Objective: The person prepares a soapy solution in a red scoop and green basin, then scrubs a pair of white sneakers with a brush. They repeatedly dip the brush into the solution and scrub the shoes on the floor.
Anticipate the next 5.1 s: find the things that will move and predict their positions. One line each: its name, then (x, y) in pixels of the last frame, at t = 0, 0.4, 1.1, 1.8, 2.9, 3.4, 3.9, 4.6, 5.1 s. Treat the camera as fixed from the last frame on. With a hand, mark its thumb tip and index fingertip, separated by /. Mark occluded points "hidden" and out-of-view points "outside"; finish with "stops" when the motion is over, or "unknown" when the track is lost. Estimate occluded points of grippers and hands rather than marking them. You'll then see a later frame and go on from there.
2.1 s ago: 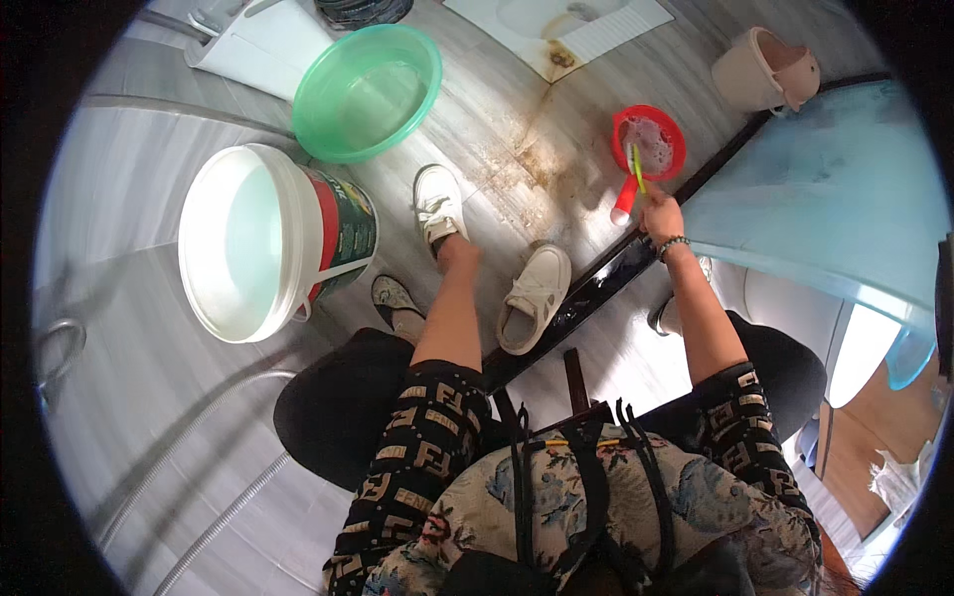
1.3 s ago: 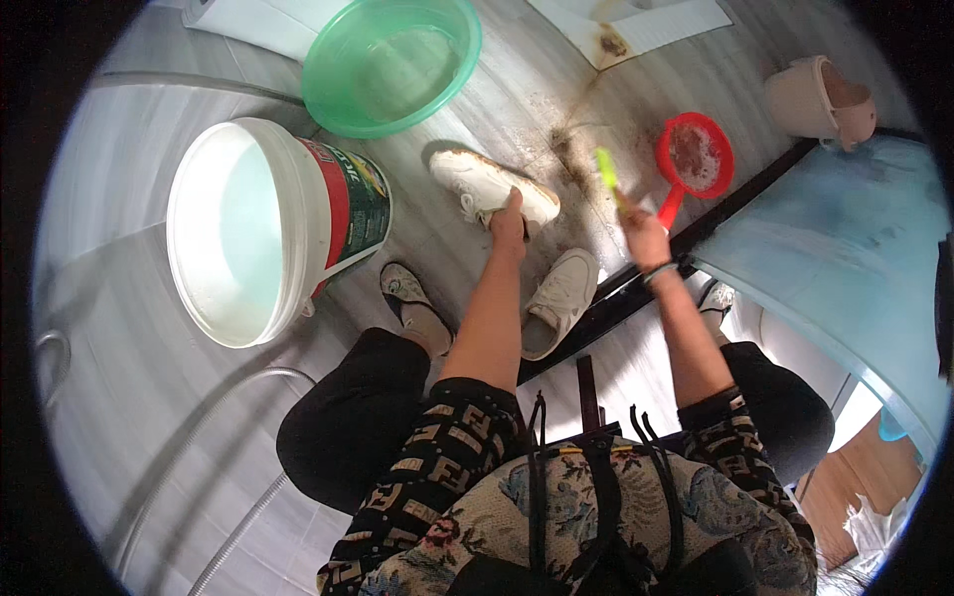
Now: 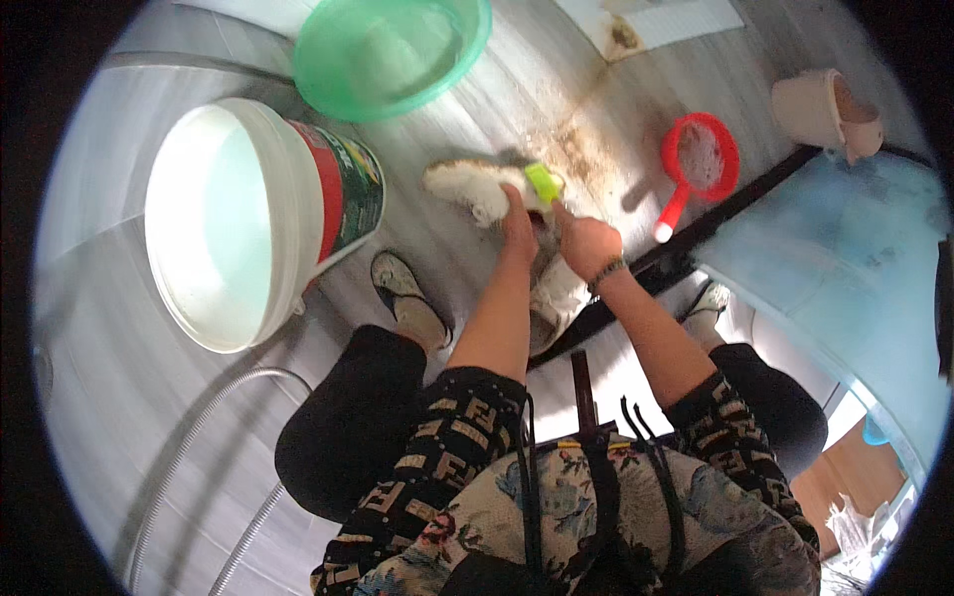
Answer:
white sneaker: (489, 189) (486, 190) (501, 179) (499, 175) (527, 180) (530, 179) (532, 170) (540, 172) (530, 178)
lime green scrub brush: (550, 195) (680, 140) (582, 182) (560, 166) (706, 162) (574, 206) (565, 190) (576, 154) (671, 131)
left hand: (502, 186)/(528, 190) (492, 189)/(519, 196) (508, 181)/(529, 191) (518, 171)/(537, 187) (529, 190)/(520, 188) (532, 191)/(520, 190) (545, 188)/(523, 189) (546, 185)/(529, 188) (537, 193)/(516, 191)
right hand: (570, 221)/(558, 198) (675, 170)/(679, 175) (586, 213)/(582, 193) (572, 202)/(571, 178) (701, 173)/(704, 168) (585, 237)/(584, 211) (568, 223)/(568, 200) (577, 181)/(575, 162) (663, 158)/(667, 159)

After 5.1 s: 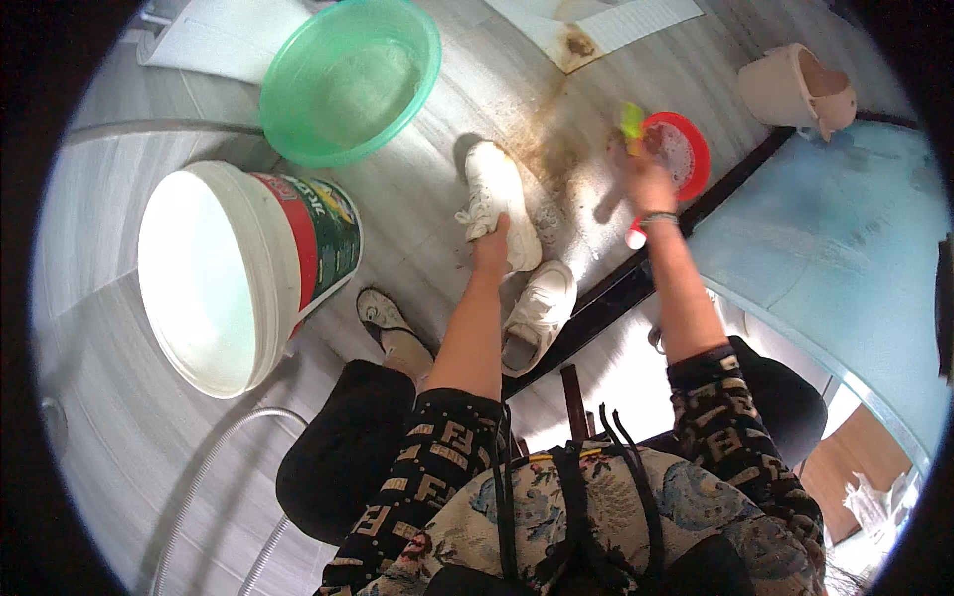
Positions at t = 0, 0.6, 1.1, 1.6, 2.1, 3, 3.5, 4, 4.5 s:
white sneaker: (501, 201) (495, 198) (509, 197) (496, 205) (528, 192) (502, 198) (501, 203) (501, 197) (496, 195)
lime green scrub brush: (635, 136) (524, 181) (530, 153) (505, 159) (690, 174) (526, 168) (520, 136) (527, 168) (550, 199)
left hand: (508, 215)/(489, 215) (514, 224)/(487, 208) (518, 212)/(500, 210) (510, 218)/(489, 210) (518, 212)/(500, 208) (511, 214)/(500, 213) (513, 212)/(492, 209) (514, 241)/(492, 217) (504, 199)/(493, 202)
right hand: (629, 165)/(634, 165) (543, 203)/(535, 184) (542, 165)/(534, 156) (529, 171)/(519, 162) (671, 175)/(678, 174) (540, 201)/(530, 178) (537, 155)/(527, 143) (539, 207)/(531, 187) (562, 228)/(554, 202)

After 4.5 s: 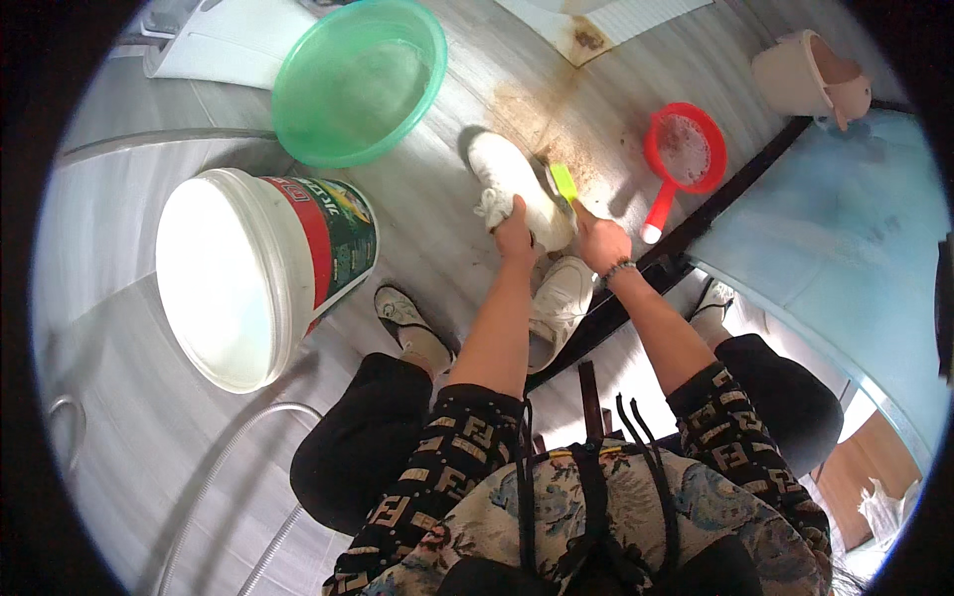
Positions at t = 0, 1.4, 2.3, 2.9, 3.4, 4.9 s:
white sneaker: (516, 189) (484, 184) (491, 190) (495, 187) (482, 190) (493, 176)
lime green scrub brush: (569, 194) (527, 190) (539, 172) (589, 179) (680, 150) (554, 184)
left hand: (523, 194)/(513, 196) (498, 190)/(504, 187) (507, 191)/(513, 195) (498, 190)/(512, 194) (492, 191)/(511, 190) (506, 176)/(539, 184)
right hand: (581, 222)/(573, 196) (550, 210)/(548, 202) (562, 201)/(554, 186) (594, 214)/(585, 190) (675, 170)/(680, 164) (593, 232)/(579, 198)

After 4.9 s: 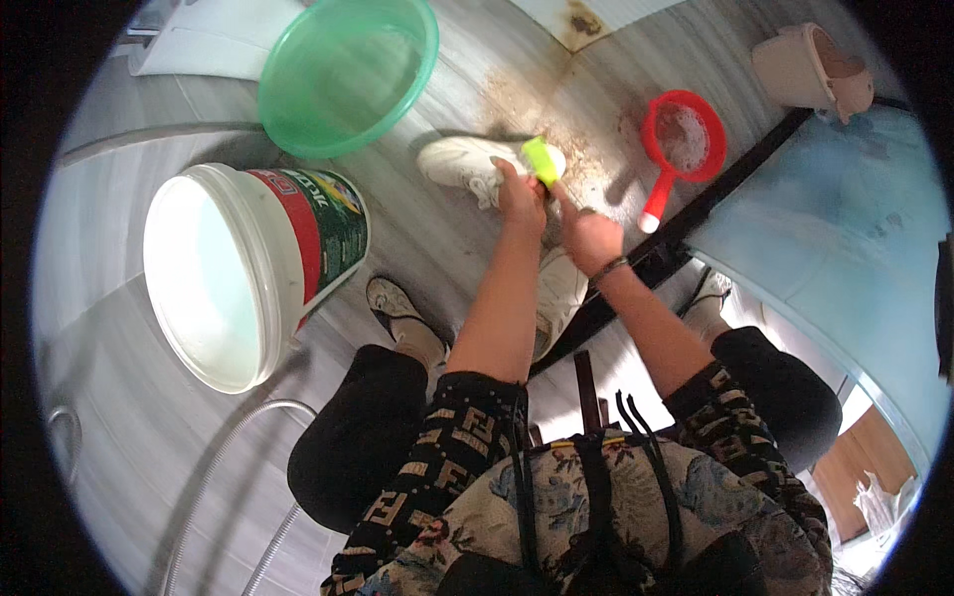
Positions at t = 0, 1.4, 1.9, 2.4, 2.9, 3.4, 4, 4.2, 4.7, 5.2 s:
white sneaker: (486, 167) (505, 146) (505, 142) (515, 147) (499, 155) (509, 134) (486, 141) (480, 144) (481, 149) (468, 157)
lime green scrub brush: (549, 174) (620, 133) (554, 132) (585, 125) (540, 124) (682, 143) (541, 143) (520, 130) (548, 160) (631, 136)
left hand: (500, 167)/(533, 174) (485, 130)/(483, 131) (507, 130)/(508, 128) (517, 136)/(508, 135) (513, 141)/(502, 141) (475, 128)/(490, 124) (457, 133)/(466, 130) (444, 138)/(454, 133) (432, 143)/(442, 142) (426, 149)/(433, 146)
right hand: (589, 223)/(575, 188) (629, 174)/(625, 151) (589, 166)/(579, 143) (598, 162)/(587, 141) (579, 164)/(565, 140) (682, 156)/(683, 153) (563, 187)/(550, 151) (547, 186)/(535, 150) (551, 197)/(538, 165) (631, 172)/(628, 146)

